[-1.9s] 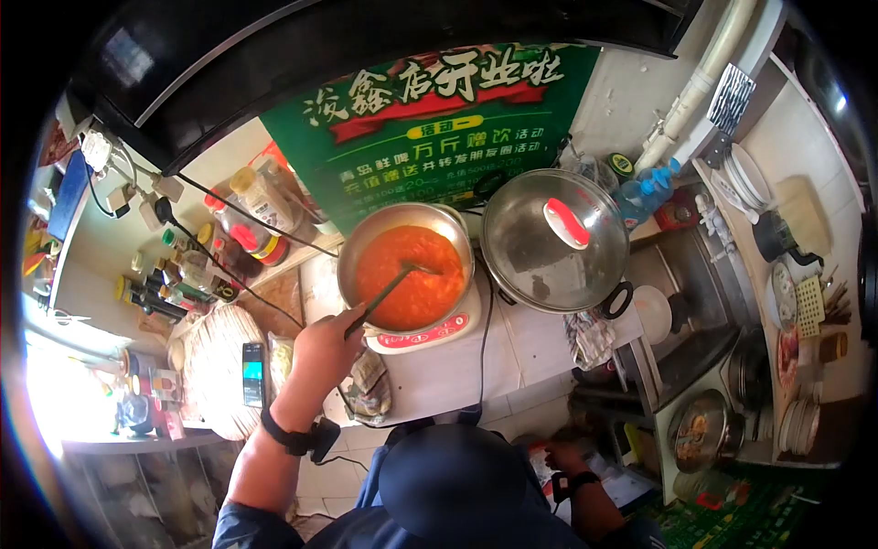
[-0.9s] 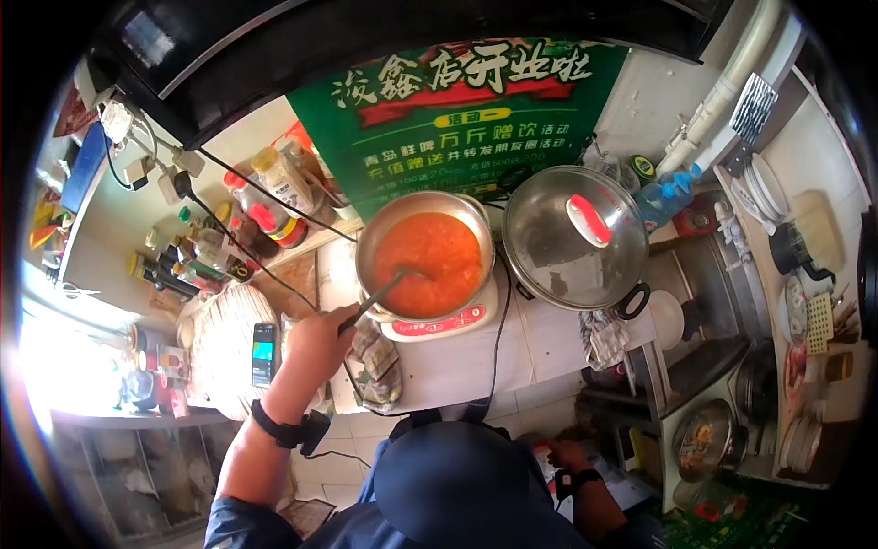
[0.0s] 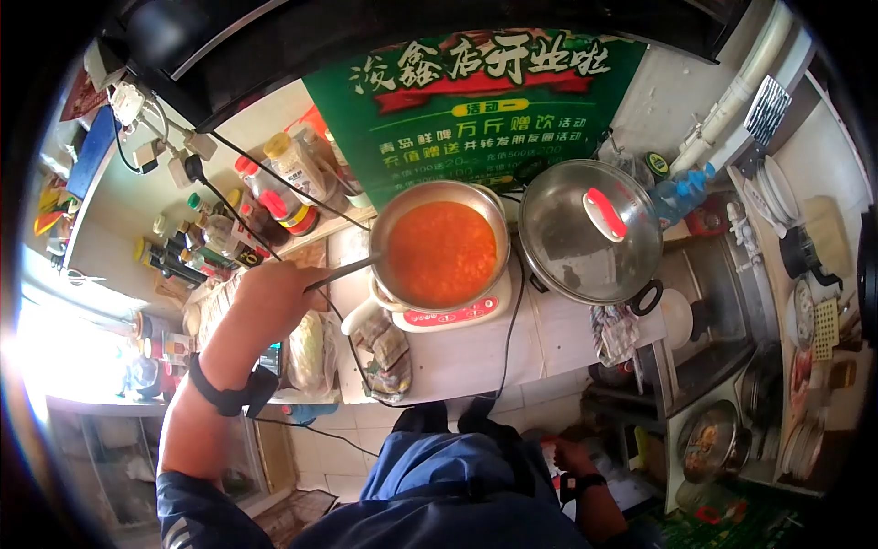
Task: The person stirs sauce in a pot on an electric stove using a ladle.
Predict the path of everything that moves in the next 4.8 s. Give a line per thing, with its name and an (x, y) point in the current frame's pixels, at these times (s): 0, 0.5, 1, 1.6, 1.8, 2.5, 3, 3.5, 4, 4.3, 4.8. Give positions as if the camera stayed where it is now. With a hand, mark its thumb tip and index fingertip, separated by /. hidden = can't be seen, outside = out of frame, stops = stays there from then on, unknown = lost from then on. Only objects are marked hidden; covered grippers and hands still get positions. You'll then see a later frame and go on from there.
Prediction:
metal ladle with black handle: (346, 270) (354, 229) (399, 218) (414, 210) (442, 237) (416, 312) (422, 277) (362, 299) (335, 308) (332, 307) (337, 313)
left hand: (312, 294)/(324, 273) (309, 243)/(322, 226) (343, 231)/(357, 213) (386, 224)/(392, 225) (421, 251)/(422, 242) (406, 346)/(408, 319) (414, 316)/(414, 296) (347, 342)/(358, 315) (321, 344)/(335, 321) (315, 351)/(326, 323) (323, 360)/(325, 335)
right hand: (552, 448)/(549, 442) (544, 456)/(542, 458) (519, 486)/(523, 483) (547, 457)/(543, 458) (565, 456)/(567, 449) (591, 430)/(590, 429) (578, 413)/(577, 409) (564, 443)/(560, 436) (532, 453)/(532, 445) (527, 457)/(526, 448) (539, 451)/(535, 441)

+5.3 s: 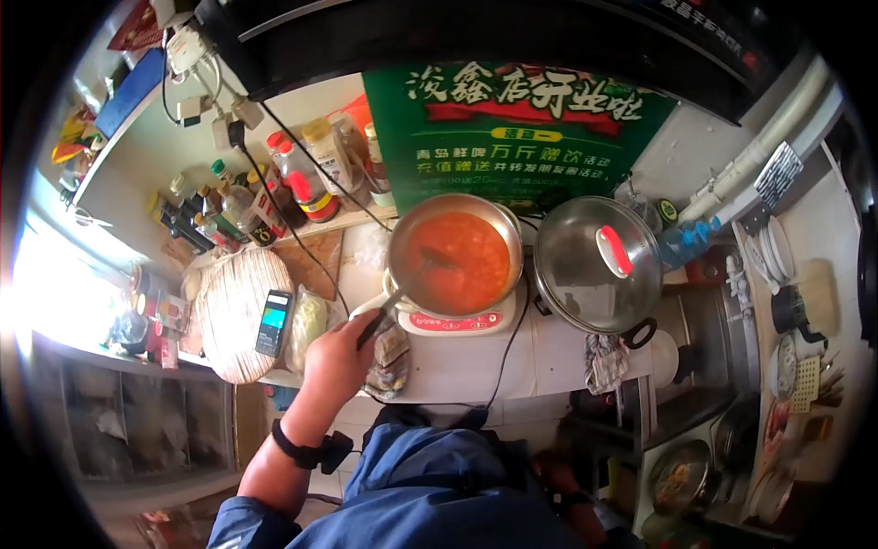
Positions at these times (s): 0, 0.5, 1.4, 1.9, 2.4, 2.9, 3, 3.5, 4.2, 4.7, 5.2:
metal ladle with black handle: (397, 295) (391, 268) (423, 317) (454, 281) (446, 288) (420, 298) (409, 297) (429, 289) (488, 280) (486, 249) (400, 236)
left hand: (372, 341)/(375, 311) (368, 277)/(374, 284) (395, 356)/(396, 330) (426, 321)/(431, 296) (417, 332)/(421, 305) (393, 334)/(395, 306) (373, 327)/(378, 303) (395, 305)/(408, 290) (470, 290)/(466, 285) (465, 258)/(468, 255) (376, 256)/(379, 243)
right hand: (532, 475)/(536, 465) (521, 474)/(522, 469) (541, 463)/(535, 463) (545, 468)/(543, 467) (547, 469)/(541, 471) (543, 480)/(544, 474) (544, 480)/(546, 471) (540, 475)/(538, 465) (550, 474)/(542, 479) (543, 480)/(538, 482) (540, 486)/(540, 479)

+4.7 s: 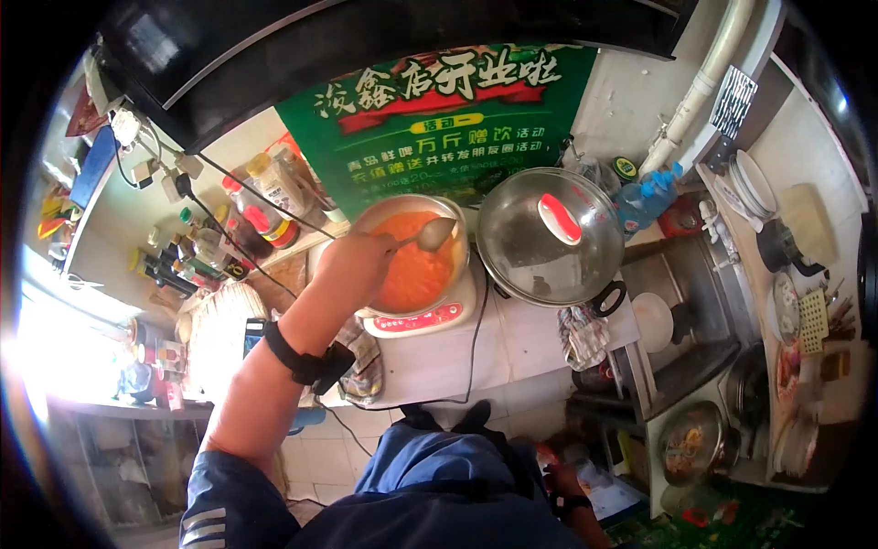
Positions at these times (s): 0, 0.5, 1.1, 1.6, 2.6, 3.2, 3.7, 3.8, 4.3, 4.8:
metal ladle with black handle: (407, 242) (337, 247) (382, 259) (349, 325) (352, 322) (323, 279) (332, 258) (340, 270) (351, 300) (393, 275)
left hand: (386, 255)/(392, 251) (318, 269)/(320, 256) (351, 286)/(355, 272) (329, 366)/(329, 342) (333, 359)/(330, 338) (300, 306)/(305, 286) (305, 275)/(315, 269) (312, 274)/(324, 277) (311, 335)/(317, 310) (366, 320)/(366, 293)
right hand: (545, 466)/(541, 468) (545, 472)/(545, 465) (543, 483)/(546, 477) (543, 460)/(541, 457) (540, 465)/(536, 453) (511, 473)/(518, 477) (497, 491)/(491, 495) (495, 495)/(489, 499) (512, 478)/(513, 472) (558, 461)/(553, 458)

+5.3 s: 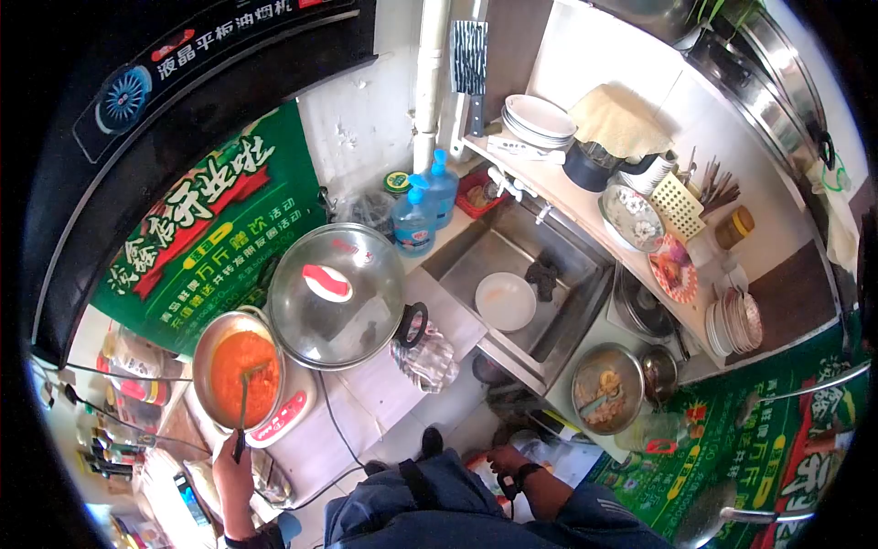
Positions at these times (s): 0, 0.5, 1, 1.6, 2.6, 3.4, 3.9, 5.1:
metal ladle with black handle: (243, 409) (231, 423) (226, 426) (192, 421) (203, 421) (200, 427) (194, 414) (221, 401)
left hand: (244, 452)/(233, 432) (227, 466)/(220, 446) (209, 470)/(208, 453) (188, 455)/(184, 440) (194, 458)/(190, 441) (188, 454)/(188, 439) (190, 443)/(186, 428) (238, 434)/(229, 422)
right hand: (488, 472)/(483, 466) (474, 491)/(474, 483) (466, 488)/(473, 493) (489, 490)/(492, 485) (476, 478)/(487, 479) (479, 481)/(481, 474) (468, 475)/(469, 475) (481, 476)/(477, 469)

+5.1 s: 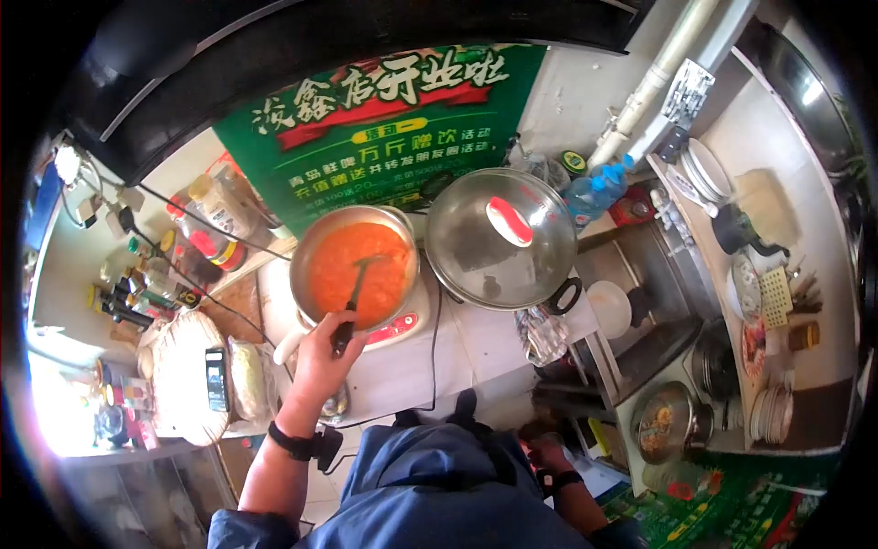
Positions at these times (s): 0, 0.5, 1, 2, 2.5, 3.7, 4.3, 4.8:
metal ladle with black handle: (355, 294) (321, 353) (342, 289) (355, 315) (364, 297) (371, 324) (321, 316) (286, 300)
left hand: (361, 337)/(353, 320) (311, 393)/(317, 378) (339, 322)/(341, 308) (348, 354)/(351, 338) (367, 337)/(365, 321) (352, 369)/(353, 354) (324, 354)/(319, 336) (285, 330)/(283, 309)
right hand: (525, 459)/(524, 450) (546, 431)/(543, 425) (536, 425)/(532, 420) (552, 430)/(552, 428) (550, 422)/(549, 420) (718, 473)/(642, 430) (504, 401)/(471, 385) (541, 381)/(537, 379)

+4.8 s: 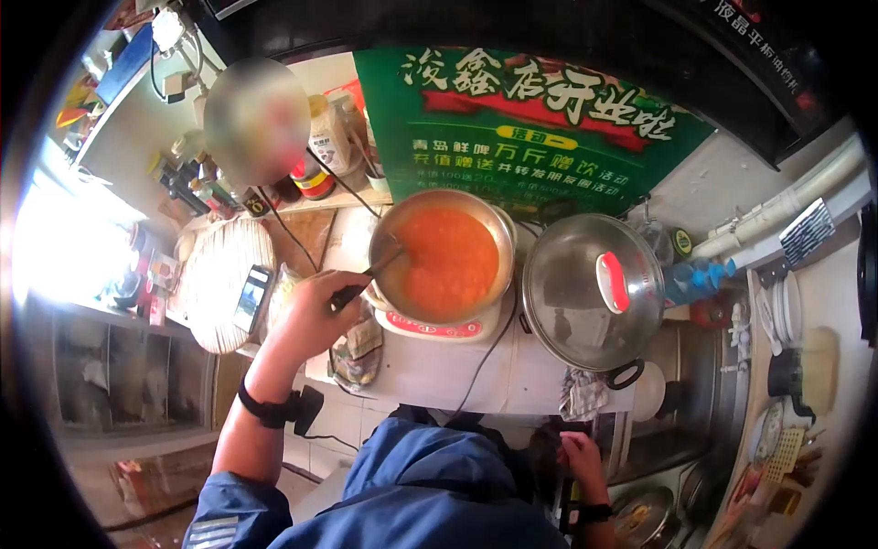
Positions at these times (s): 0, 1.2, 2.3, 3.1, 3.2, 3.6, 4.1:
metal ladle with black handle: (370, 272) (383, 273) (429, 315) (439, 340) (440, 326) (402, 343) (365, 304)
left hand: (357, 303)/(363, 279) (338, 280)/(351, 273) (410, 353)/(412, 328) (419, 371)/(421, 349) (423, 359)/(425, 339) (379, 373)/(384, 352) (339, 335)/(346, 317)
right hand: (564, 439)/(560, 434) (525, 473)/(522, 475) (568, 450)/(562, 450) (569, 452)/(564, 453) (568, 452)/(563, 453) (565, 452)/(559, 452) (547, 456)/(546, 455)

